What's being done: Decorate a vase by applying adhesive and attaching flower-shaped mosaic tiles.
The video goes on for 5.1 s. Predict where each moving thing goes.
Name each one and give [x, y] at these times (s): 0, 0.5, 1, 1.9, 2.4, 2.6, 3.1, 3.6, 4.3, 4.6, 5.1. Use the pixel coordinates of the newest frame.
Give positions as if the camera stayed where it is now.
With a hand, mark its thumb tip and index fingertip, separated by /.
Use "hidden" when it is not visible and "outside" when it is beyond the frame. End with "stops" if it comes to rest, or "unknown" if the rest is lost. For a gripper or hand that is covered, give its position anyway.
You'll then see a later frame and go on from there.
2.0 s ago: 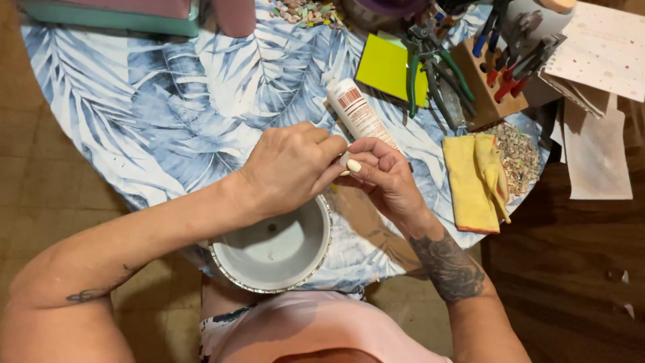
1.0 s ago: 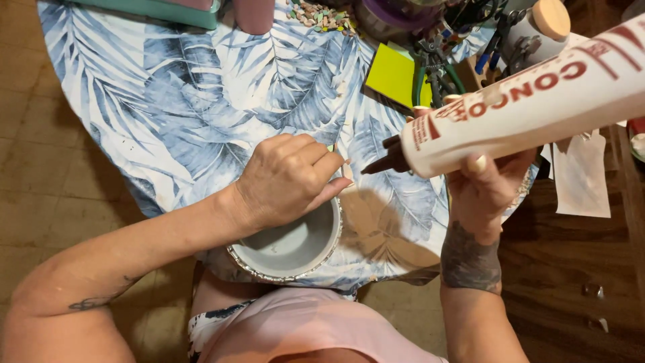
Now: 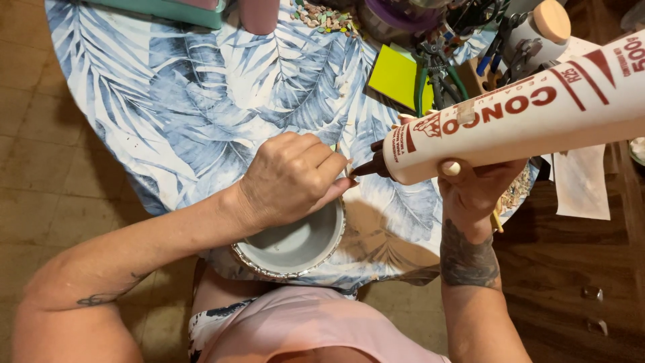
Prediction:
flower mosaic vase: [289, 229] [289, 229] [289, 229] [289, 229] [289, 229] [289, 229] [289, 229] [289, 229] [289, 229] [289, 229] [286, 213]
white glue bottle: [519, 116] [519, 118] [520, 121] [520, 118] [524, 117] [525, 118] [377, 132] [367, 148] stops
purple petal tile: [350, 171] [349, 173] [351, 173] [352, 174] [352, 174] [353, 175] [356, 175] [383, 201] [388, 189] [371, 199] [399, 197]
left hand: [348, 178]/[328, 172] [347, 179]/[326, 175] [347, 179]/[328, 174] [349, 180]/[332, 173] [353, 180]/[330, 175] [356, 177]/[333, 174] [359, 180]/[331, 175] [385, 208]/[367, 202] [364, 188]/[356, 201] [365, 198]/[349, 207] [350, 301]/[302, 283]
right hand: [448, 163]/[521, 116] [447, 172]/[531, 117] [449, 164]/[511, 112] [454, 162]/[517, 131] [457, 162]/[525, 129] [460, 162]/[532, 120] [378, 157]/[393, 131] [386, 207]/[395, 210] [389, 190]/[392, 177] [374, 199]/[375, 197] [398, 200]/[404, 189]

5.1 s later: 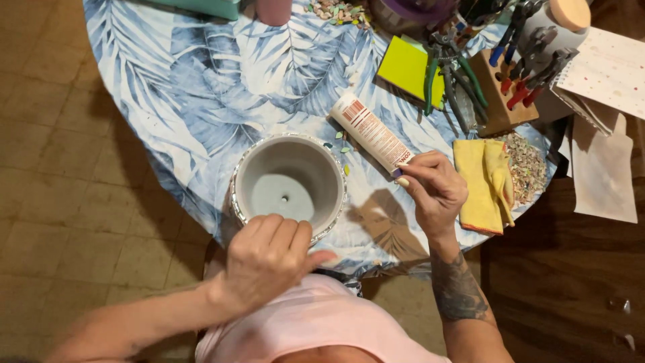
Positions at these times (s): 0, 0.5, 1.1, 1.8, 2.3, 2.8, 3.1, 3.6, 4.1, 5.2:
flower mosaic vase: [288, 190] [279, 169] [294, 138] [290, 168] [276, 168] [276, 171] stops
purple petal tile: [397, 173] [389, 174] [382, 193] [363, 209] [304, 178] [314, 181] [295, 172] [290, 168] stops
left hand: [340, 262]/[296, 247] [298, 171]/[266, 199] [206, 80]/[241, 133] [171, 126]/[210, 169] [156, 136]/[198, 161] [156, 140]/[188, 179] [158, 142]/[193, 181] [161, 145]/[193, 181] [162, 144]/[196, 181] [165, 147]/[201, 182]
right hand: [396, 177]/[403, 166] [390, 178]/[393, 169] [383, 197]/[383, 188] [358, 216]/[368, 203] [309, 183]/[317, 172] [301, 182]/[313, 157] [302, 178]/[305, 169] [300, 169]/[292, 170] [304, 169]/[296, 170] [313, 194]/[291, 165]

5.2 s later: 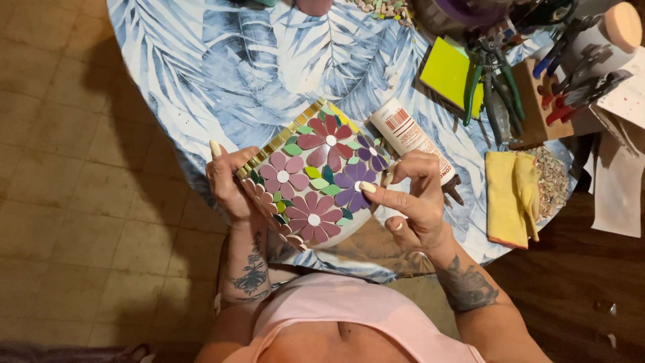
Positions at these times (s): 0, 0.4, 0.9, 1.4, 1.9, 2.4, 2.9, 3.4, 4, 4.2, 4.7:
flower mosaic vase: [314, 176] [315, 176] [314, 175] [317, 177] [320, 176] [349, 174] [356, 172] [351, 172] [321, 152] [317, 150] [307, 151]
purple petal tile: [370, 192] [369, 191] [369, 189] [373, 191] [378, 188] [412, 189] [418, 180] [396, 172] [376, 165] [374, 164] [360, 167]
left hand: [212, 154]/[246, 191] [211, 151]/[247, 188] [209, 150]/[245, 189] [214, 152]/[249, 190] [217, 147]/[254, 187] [272, 102]/[294, 151] [297, 95]/[311, 133] [287, 100]/[300, 142] [242, 95]/[259, 144] [236, 92]/[257, 142] [227, 98]/[243, 144]
right hand: [396, 228]/[365, 190] [391, 226]/[365, 187] [387, 222]/[365, 184] [417, 227]/[386, 189] [363, 224]/[440, 155] [382, 224]/[461, 157] [388, 215]/[456, 151] [380, 209]/[452, 152] [419, 191]/[413, 177] [414, 162]/[415, 143] [398, 146]/[415, 148]

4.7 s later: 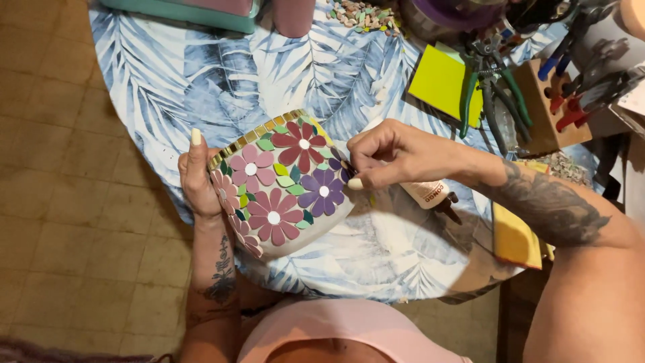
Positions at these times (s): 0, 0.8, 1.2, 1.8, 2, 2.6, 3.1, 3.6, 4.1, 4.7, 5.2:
flower mosaic vase: [281, 185] [285, 186] [284, 186] [289, 193] [291, 195] [285, 189] [289, 193] [289, 191] [291, 191] [302, 184] [321, 200]
purple petal tile: [338, 198] [344, 198] [343, 198] [358, 209] [362, 214] [342, 199] [355, 208] [357, 206] [359, 206] [367, 184] hidden
left hand: [193, 141]/[215, 184] [196, 140]/[218, 184] [194, 143]/[222, 184] [200, 154]/[227, 195] [202, 155]/[229, 196] [196, 154]/[219, 194] [197, 155]/[221, 196] [199, 152]/[222, 193] [202, 149]/[226, 190] [210, 142]/[239, 183] [238, 143]/[271, 181]
right hand: [354, 189]/[372, 191] [348, 200]/[361, 199] [347, 200]/[360, 199] [363, 210]/[377, 211] [366, 214]/[378, 214] [371, 254]/[356, 202] [367, 256]/[354, 206] [367, 255]/[358, 207] [368, 247]/[361, 206] [334, 262]/[375, 190] [334, 260]/[366, 204]

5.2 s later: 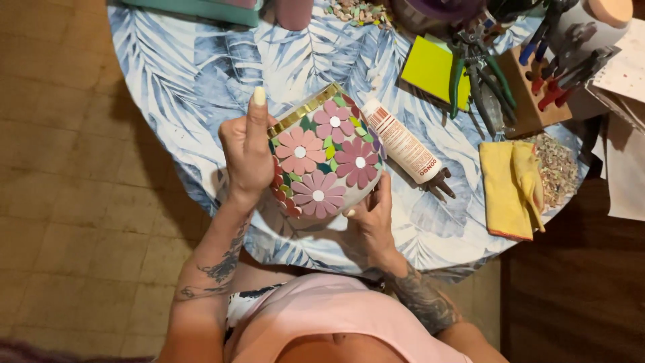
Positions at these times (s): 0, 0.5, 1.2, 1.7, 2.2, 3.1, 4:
flower mosaic vase: [324, 154] [312, 160] [294, 151] [297, 150] [305, 142] [310, 135] [302, 151]
left hand: [252, 99]/[280, 139] [311, 77]/[273, 136] [283, 121]/[275, 134] [283, 141]/[298, 118] [299, 129]/[293, 130] [323, 98]/[308, 110] [322, 107]/[265, 128]
right hand: [338, 206]/[365, 163] [352, 196]/[336, 164] [353, 168]/[337, 165] [323, 205]/[348, 138] [326, 195]/[352, 130] [359, 178]/[351, 131] [359, 172]/[339, 141]

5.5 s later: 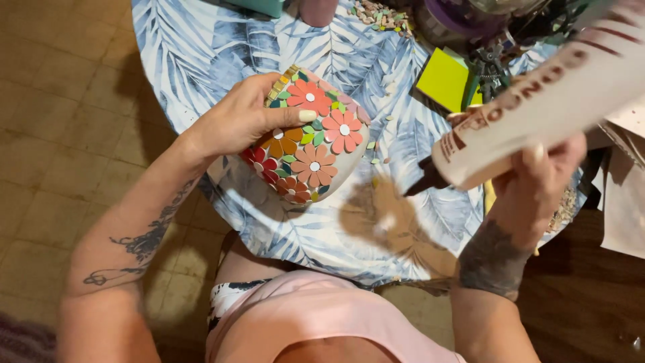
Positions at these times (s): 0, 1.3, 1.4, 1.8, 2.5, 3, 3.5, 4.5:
white glue bottle: [544, 106] [507, 157] [506, 156] [508, 129] [513, 159] [508, 158] [506, 170] [505, 177]
left hand: [311, 116]/[305, 110] [326, 106]/[311, 99] [320, 104]/[310, 99] [314, 104]/[311, 103] [313, 103]/[309, 99] [324, 107]/[309, 100] [328, 106]/[315, 99] [314, 100]/[315, 95]
right hand: [519, 143]/[531, 110] [504, 155]/[502, 100] [506, 158]/[497, 102] [448, 173]/[483, 100] [514, 170]/[484, 133] [503, 164]/[481, 125] [418, 151]/[417, 129] [439, 172]/[458, 126]

